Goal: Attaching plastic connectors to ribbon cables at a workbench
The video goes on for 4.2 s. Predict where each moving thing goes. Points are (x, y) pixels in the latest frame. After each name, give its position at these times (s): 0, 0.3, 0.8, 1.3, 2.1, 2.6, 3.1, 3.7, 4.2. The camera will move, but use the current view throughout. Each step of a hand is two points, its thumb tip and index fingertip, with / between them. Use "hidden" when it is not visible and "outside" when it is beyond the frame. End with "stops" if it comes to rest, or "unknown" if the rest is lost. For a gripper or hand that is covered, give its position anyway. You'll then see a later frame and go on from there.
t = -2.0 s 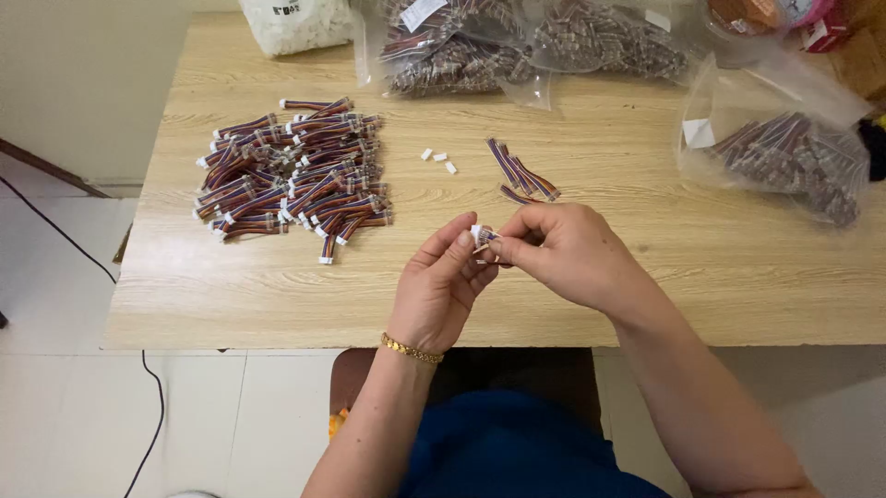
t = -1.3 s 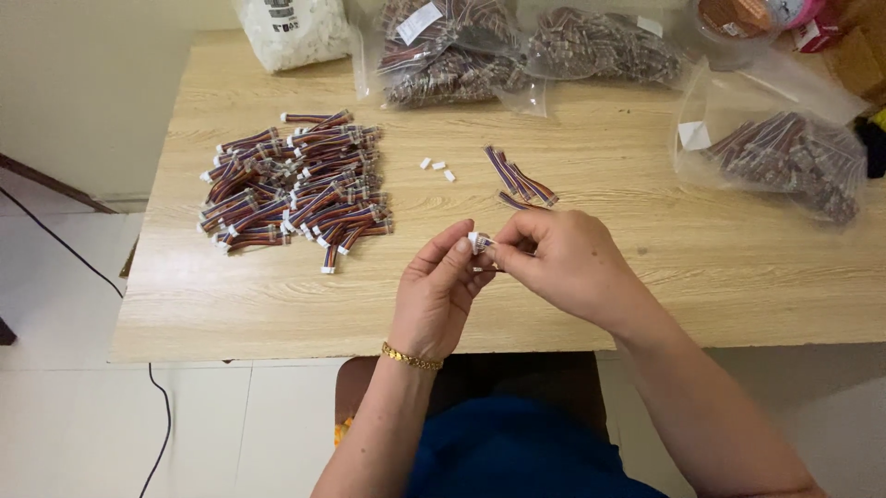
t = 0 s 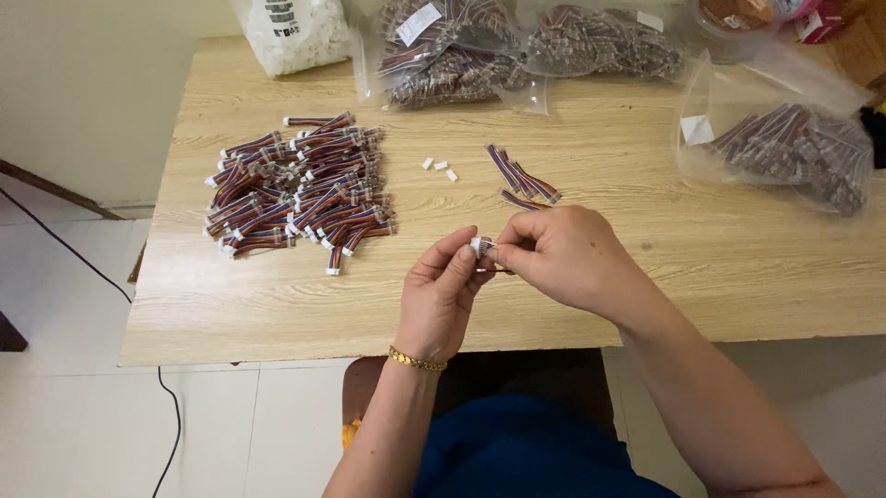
left hand: (468, 250)/(472, 231) (467, 248)/(470, 227) (473, 250)/(474, 230) (481, 256)/(481, 237) (480, 264)/(482, 252) (488, 240)/(491, 230) (475, 238)/(481, 229) (478, 237)/(485, 228) (483, 245)/(487, 234)
right hand: (504, 256)/(500, 260) (503, 253)/(503, 258) (509, 253)/(509, 255) (511, 256)/(512, 261) (503, 262)/(507, 268) (511, 239)/(517, 247) (509, 235)/(516, 243) (513, 236)/(521, 247) (519, 239)/(523, 250)

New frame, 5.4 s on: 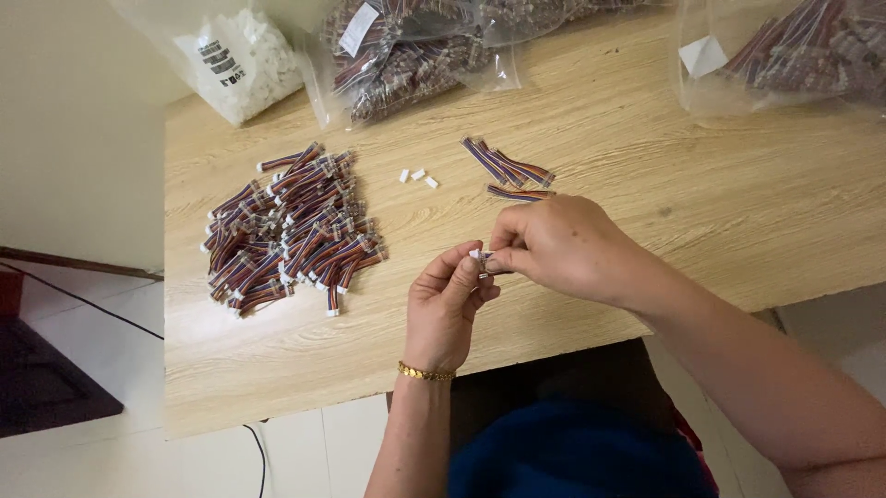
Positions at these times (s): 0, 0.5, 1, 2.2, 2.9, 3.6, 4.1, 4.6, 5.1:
right hand: (500, 256)/(505, 254) (498, 258)/(512, 262) (499, 259)/(511, 265) (503, 249)/(520, 259) (503, 256)/(515, 262) (500, 255)/(519, 260) (499, 255)/(520, 259) (495, 260)/(521, 267) (507, 261)/(523, 271)

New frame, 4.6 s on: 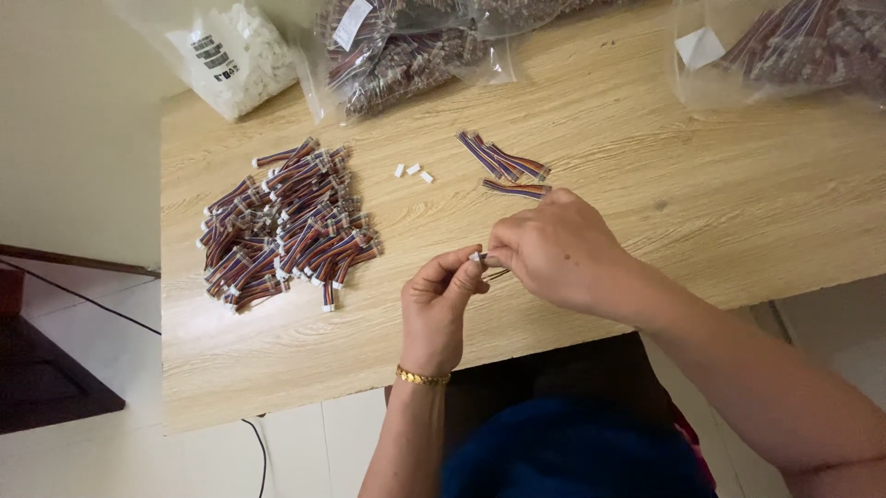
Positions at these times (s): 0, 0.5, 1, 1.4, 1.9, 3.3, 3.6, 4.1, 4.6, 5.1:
left hand: (476, 264)/(477, 250) (470, 259)/(475, 247) (460, 257)/(466, 248) (455, 256)/(459, 247) (472, 262)/(475, 250) (474, 264)/(477, 249) (470, 270)/(474, 253) (470, 266)/(474, 251) (474, 268)/(476, 256) (458, 260)/(465, 249)
right hand: (488, 254)/(515, 260) (500, 255)/(517, 265) (497, 254)/(501, 253) (512, 247)/(523, 253) (503, 259)/(511, 270) (494, 261)/(513, 267) (489, 273)/(505, 275) (499, 268)/(511, 272) (500, 258)/(514, 266) (509, 271)/(511, 253)

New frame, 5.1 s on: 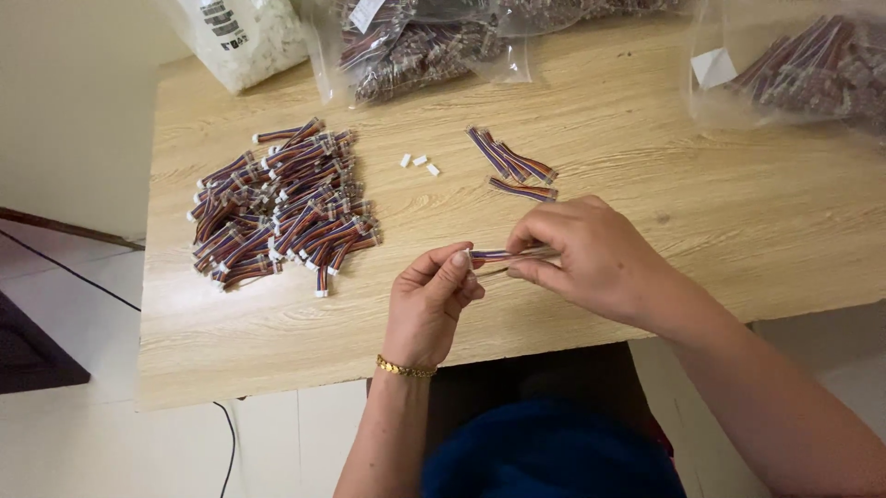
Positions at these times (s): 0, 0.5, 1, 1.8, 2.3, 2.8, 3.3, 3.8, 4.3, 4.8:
ribbon cable with white connector: (508, 257) (508, 258) (501, 260) (500, 260) (503, 261) (508, 262) (504, 275) (498, 242) (490, 240) (487, 250)
left hand: (462, 256)/(469, 245) (468, 259)/(477, 247) (460, 256)/(468, 246) (467, 259)/(472, 247) (466, 261)/(470, 249) (478, 262)/(479, 249) (481, 272)/(485, 260) (451, 243)/(460, 234) (445, 250)/(451, 237) (449, 254)/(456, 239)
right hand: (516, 271)/(519, 253) (517, 245)/(524, 245) (504, 259)/(517, 256) (495, 250)/(513, 260) (498, 246)/(515, 256) (498, 258)/(510, 266) (491, 269)/(510, 275) (499, 221)/(492, 202) (468, 258)/(475, 248) (474, 260)/(482, 264)

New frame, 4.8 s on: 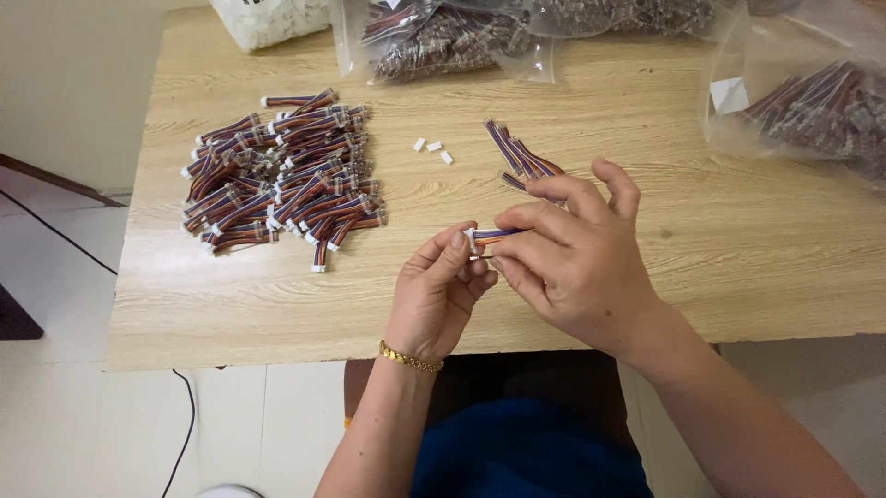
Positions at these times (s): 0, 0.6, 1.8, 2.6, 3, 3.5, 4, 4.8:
ribbon cable with white connector: (504, 241) (511, 232) (511, 226) (522, 237) (521, 251) (504, 252) stops
left hand: (462, 241)/(469, 228) (451, 237)/(462, 224) (475, 241)/(479, 242) (489, 254)/(498, 253) (478, 249)/(485, 236) (462, 250)/(473, 239) (465, 255)/(476, 241) (466, 256)/(477, 243)
right hand: (496, 247)/(502, 252) (546, 224)/(544, 202) (535, 228)/(532, 215) (511, 255)/(512, 254) (512, 260)/(516, 267) (501, 272)/(500, 275) (507, 265)/(519, 274) (505, 265)/(519, 278)

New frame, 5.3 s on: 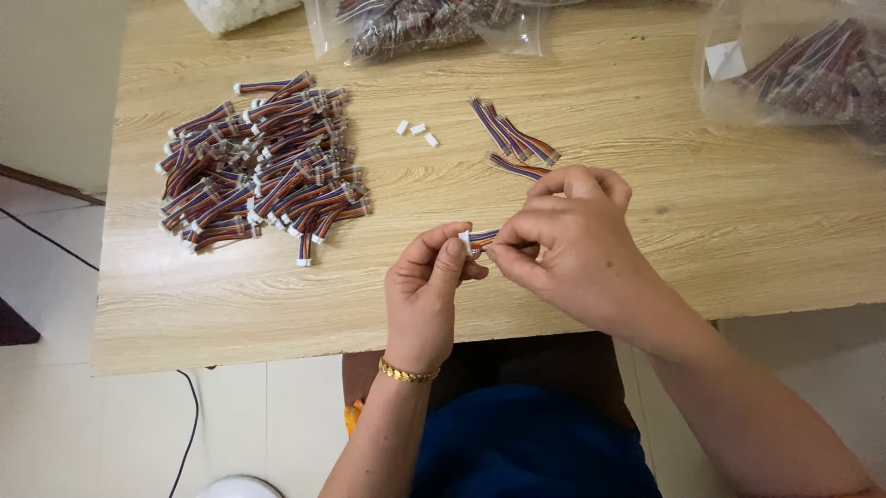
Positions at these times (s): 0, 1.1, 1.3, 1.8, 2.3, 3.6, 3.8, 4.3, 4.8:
ribbon cable with white connector: (496, 241) (493, 236) (493, 237) (300, 175) hidden hidden hidden hidden hidden
multicolored ribbon cable: (522, 169) (522, 169) (522, 169) (522, 169) (524, 177) (499, 269) (499, 264) (507, 266) (508, 272)
left hand: (459, 243)/(467, 229) (465, 243)/(469, 230) (464, 242)/(469, 231) (274, 184)/(287, 210) (273, 212)/(239, 192) (508, 259)/(516, 259) (508, 254)/(515, 258) (514, 261)/(524, 252) (516, 262)/(525, 261)
right hand: (494, 247)/(507, 263) (489, 244)/(503, 258) (485, 245)/(497, 258) (600, 152)/(598, 140) (534, 195)/(552, 178) (519, 232)/(506, 229) (522, 229)/(511, 225) (521, 230)/(511, 227) (525, 232)/(517, 239)

